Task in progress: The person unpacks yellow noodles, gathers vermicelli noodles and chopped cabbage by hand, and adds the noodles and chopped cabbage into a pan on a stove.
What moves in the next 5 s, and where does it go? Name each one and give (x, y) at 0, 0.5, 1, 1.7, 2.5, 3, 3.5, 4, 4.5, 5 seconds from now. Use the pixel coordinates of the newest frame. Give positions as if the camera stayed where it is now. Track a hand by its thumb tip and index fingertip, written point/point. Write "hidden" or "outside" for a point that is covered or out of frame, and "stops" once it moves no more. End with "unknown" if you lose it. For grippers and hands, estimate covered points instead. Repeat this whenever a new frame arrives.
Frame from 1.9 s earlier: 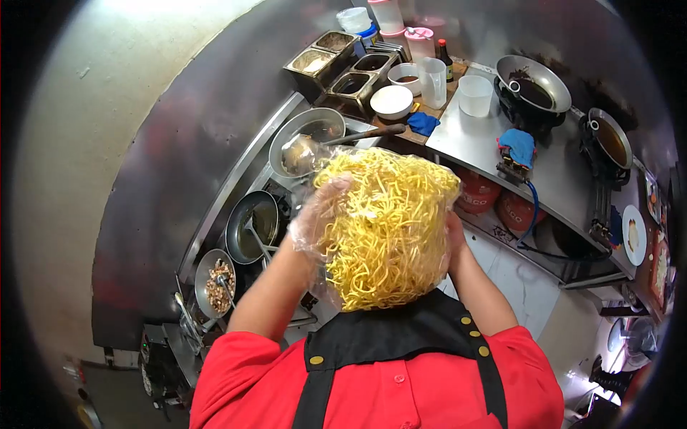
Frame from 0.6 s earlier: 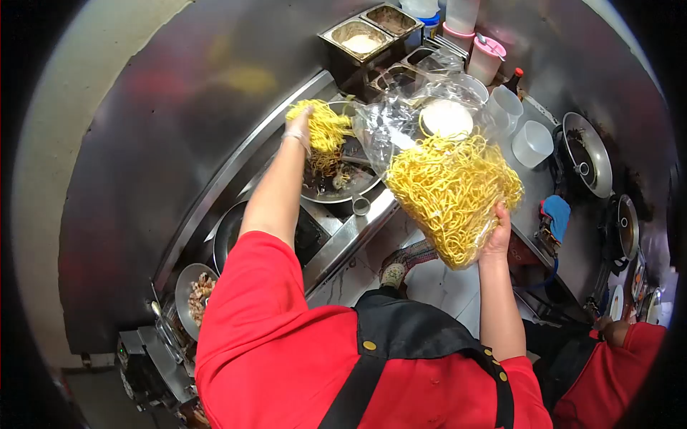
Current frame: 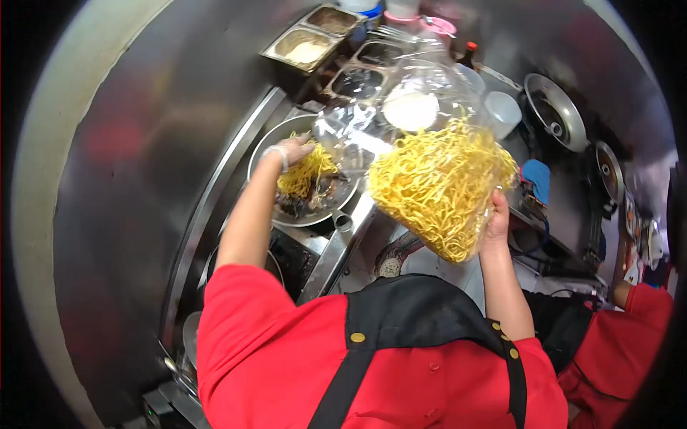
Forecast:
clear plastic bag of yellow noodles: (438, 184) (452, 177) (468, 158) (463, 119) (409, 69) (379, 98) (383, 110) (394, 124) (451, 129) (494, 162)
handful of yellow noodles: (307, 168) (323, 179) (323, 179) (323, 179) (323, 179) (323, 179) hidden hidden hidden hidden
handful of yellow noodles: hidden hidden hidden hidden hidden (310, 69) (290, 37) (220, 80) (307, 157) (323, 159)
left hand: (313, 144)/(303, 134) (437, 173)/(428, 145) (492, 186)/(470, 158) (518, 154)/(484, 88) (369, 67)/(367, 60) (332, 84)/(349, 74) (248, 22)/(273, 22) (236, 92)/(248, 95) (303, 147)/(280, 127) (314, 151)/(298, 129)
right hand: (497, 191)/(476, 174) (508, 184)/(485, 162) (521, 162)/(505, 142) (515, 158)/(492, 124) (483, 98)/(452, 77) (435, 116)/(402, 109) (429, 135)/(408, 122) (444, 145)/(424, 136) (495, 156)/(467, 142) (528, 190)/(509, 173)

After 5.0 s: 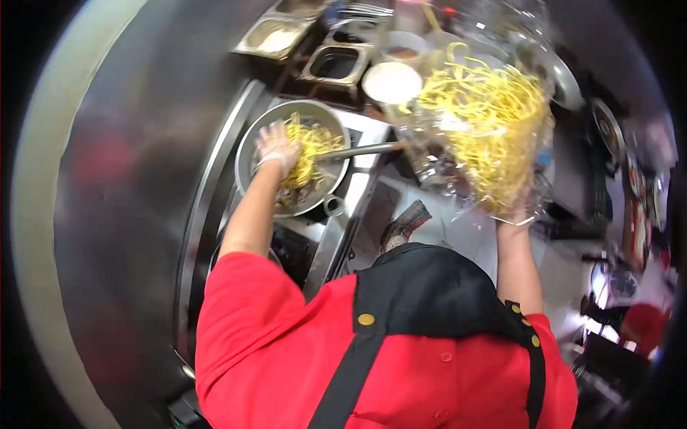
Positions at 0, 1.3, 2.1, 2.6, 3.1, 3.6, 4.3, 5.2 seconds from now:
clear plastic bag of yellow noodles: (486, 129) (614, 291) (624, 232) (608, 209) (608, 209) (608, 209) hidden hidden
white plastic tub of vegetables: hidden hidden (667, 213) (667, 213) (668, 212) (664, 205) (638, 217) (638, 217)
left hand: (297, 141)/(279, 122) (397, 45)/(375, 32) (635, 209)/(634, 210) (608, 175)/(605, 167) (664, 210)/(666, 209) (651, 209)/(650, 207) (658, 212)/(664, 205) (655, 201)/(654, 196)
right hand: (526, 155)/(504, 139) (610, 314)/(612, 300) (627, 248)/(621, 241) (628, 246)/(626, 246) (660, 220)/(665, 217) (659, 218)/(660, 215) (643, 238)/(643, 228) (637, 285)/(637, 284)

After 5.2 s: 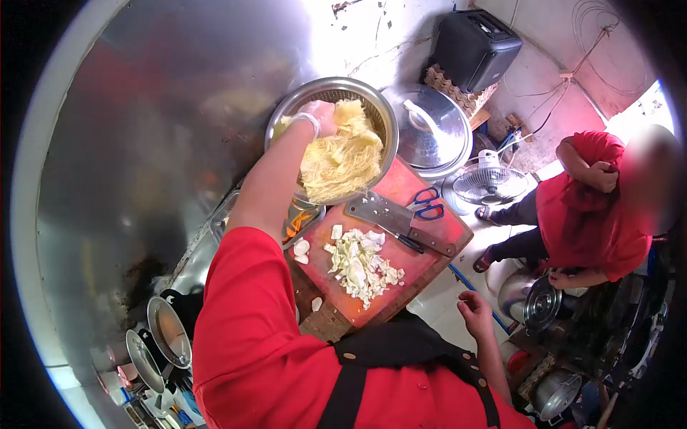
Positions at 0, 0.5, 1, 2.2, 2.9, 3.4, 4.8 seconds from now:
bunch of pale vermicelli noodles: (343, 123) (338, 126) (336, 127) (340, 136) (328, 127) (288, 97) (243, 67)
left hand: (332, 126)/(327, 119) (325, 140)/(318, 112) (331, 138)/(319, 127) (331, 151)/(325, 113) (320, 135)/(318, 120) (279, 93)/(276, 78) (218, 51)/(240, 37)
right hand: (459, 304)/(462, 297) (455, 307)/(458, 300) (455, 311)/(458, 303) (448, 320)/(451, 312) (452, 335)/(458, 328) (440, 352)/(446, 344) (434, 316)/(436, 308)

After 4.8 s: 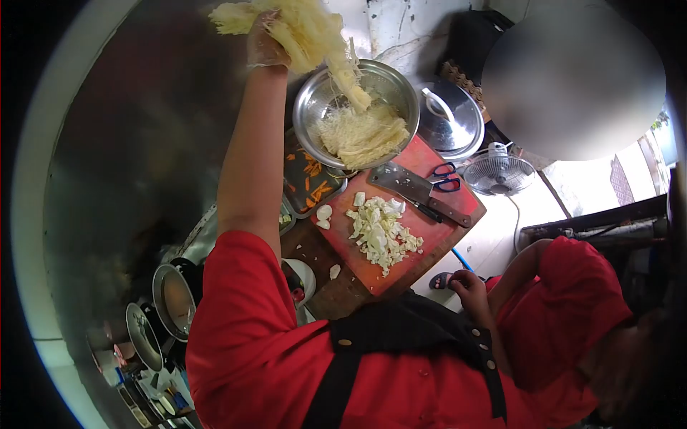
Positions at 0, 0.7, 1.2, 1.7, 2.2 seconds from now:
bunch of pale vermicelli noodles: (297, 30) (310, 47) (343, 111) (347, 110) (321, 85)
left hand: (277, 14)/(295, 6) (313, 40)/(320, 42) (352, 112)/(343, 108) (347, 118)/(337, 105) (319, 76)/(323, 72)
right hand: (452, 283)/(454, 276) (477, 296)/(479, 292) (477, 284)/(479, 280) (442, 170)/(442, 162) (366, 112)/(363, 90)

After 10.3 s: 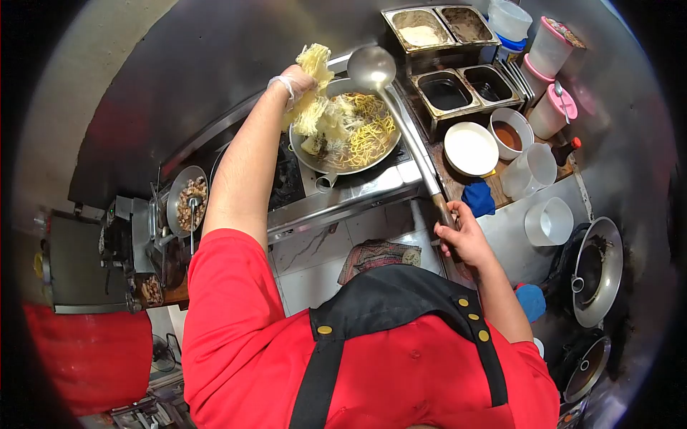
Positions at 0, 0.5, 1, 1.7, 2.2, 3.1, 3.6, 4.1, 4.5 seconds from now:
bunch of pale vermicelli noodles: (312, 94) (336, 97) hidden hidden (337, 61) (300, 75) (276, 42) (295, 71) (243, 32)
long metal ladle with wooden handle: (412, 143) (428, 158) (409, 202) (384, 224) (391, 224) (359, 168) (344, 159) (334, 176) (338, 180)
left hand: (316, 86)/(312, 82) (403, 91)/(399, 86) (461, 168)/(462, 157) (448, 165)/(452, 157) (401, 101)/(406, 96) (306, 62)/(311, 54) (284, 15)/(289, 9) (298, 55)/(299, 46) outside
right hand: (438, 230)/(443, 209) (431, 239)/(438, 210) (389, 263)/(402, 255) (361, 280)/(374, 276) (361, 285)/(375, 272) (366, 240)/(384, 225) (359, 241)/(377, 220) (351, 243)/(367, 224) (354, 248)/(369, 230)

